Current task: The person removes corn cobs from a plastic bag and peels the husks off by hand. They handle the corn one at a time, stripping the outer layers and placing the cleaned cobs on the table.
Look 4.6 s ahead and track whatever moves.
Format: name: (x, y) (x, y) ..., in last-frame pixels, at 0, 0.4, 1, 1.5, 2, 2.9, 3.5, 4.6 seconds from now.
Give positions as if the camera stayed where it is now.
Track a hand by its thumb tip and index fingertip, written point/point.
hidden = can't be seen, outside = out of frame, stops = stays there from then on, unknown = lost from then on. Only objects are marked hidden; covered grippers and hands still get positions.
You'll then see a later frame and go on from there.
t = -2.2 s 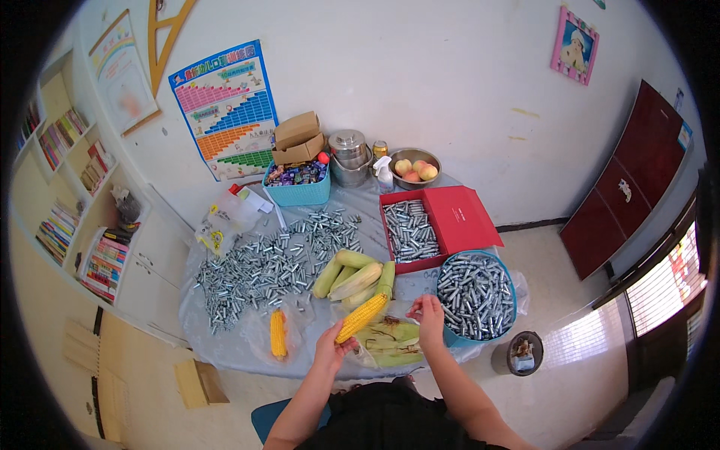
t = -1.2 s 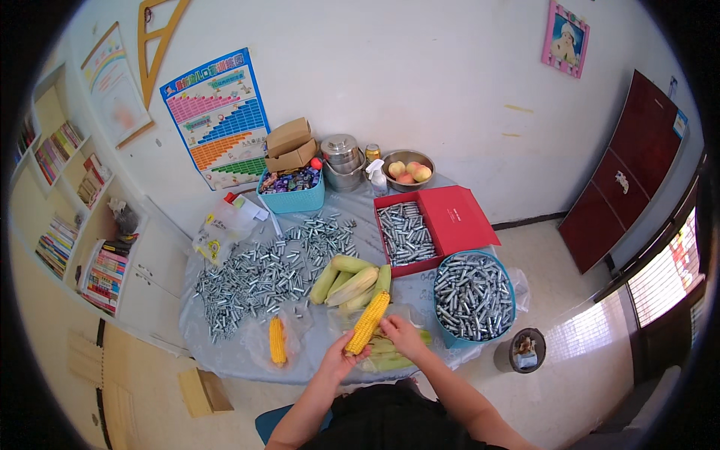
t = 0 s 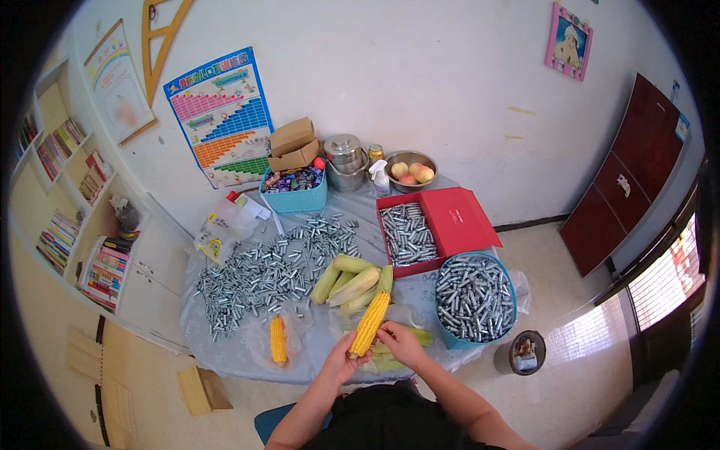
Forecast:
peeled yellow corn cob: (369, 325) (367, 326) (369, 331) (369, 334) (293, 337) (277, 340) stops
corn cob with pale husk: (354, 286) (354, 286) (354, 286) (354, 286) (354, 286) (354, 286) (357, 286) (353, 304)
left hand: (349, 332)/(364, 333) (346, 333)/(366, 333) (349, 342)/(354, 340) (357, 349)/(354, 340) (292, 353)/(286, 350) (265, 348)/(256, 342) (343, 304)/(337, 294) (360, 309)/(352, 293)
right hand: (379, 333)/(380, 334) (405, 308)/(405, 299) (422, 298)/(417, 299) (390, 325)/(391, 318) (410, 322)/(412, 322) (396, 339)/(394, 331) (395, 343)/(400, 339) (368, 309)/(370, 297)

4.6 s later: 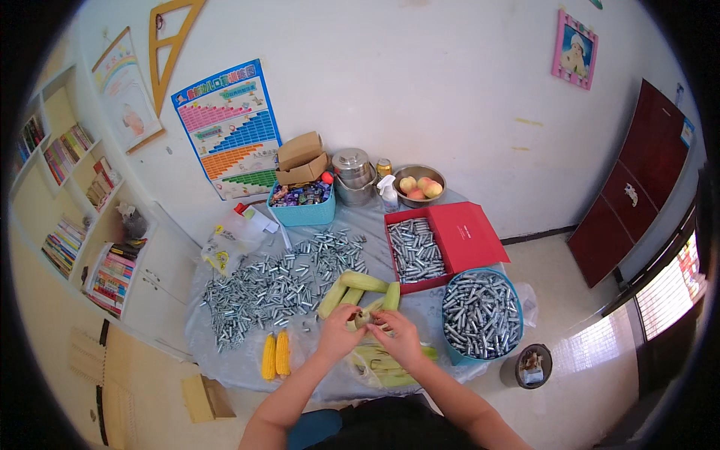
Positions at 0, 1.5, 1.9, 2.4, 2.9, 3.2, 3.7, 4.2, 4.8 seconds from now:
corn cob with pale husk: (360, 322) (351, 327) (357, 337) (367, 343) (374, 341) (365, 334) (343, 329) (363, 339) (370, 340)
left hand: (366, 326)/(359, 311) (326, 322)/(325, 313) (352, 331)/(341, 318) (367, 340)/(362, 329) (363, 336)/(359, 318) (368, 333)/(355, 309) (324, 319)/(319, 308) (366, 336)/(356, 320) (370, 341)/(364, 322)
right hand: (374, 327)/(377, 315) (428, 331)/(423, 332) (399, 329)/(399, 318) (375, 334)/(375, 328) (390, 319)/(387, 319) (386, 323)/(379, 322) (428, 331)/(426, 330) (374, 327)/(373, 315) (380, 324)/(380, 324)

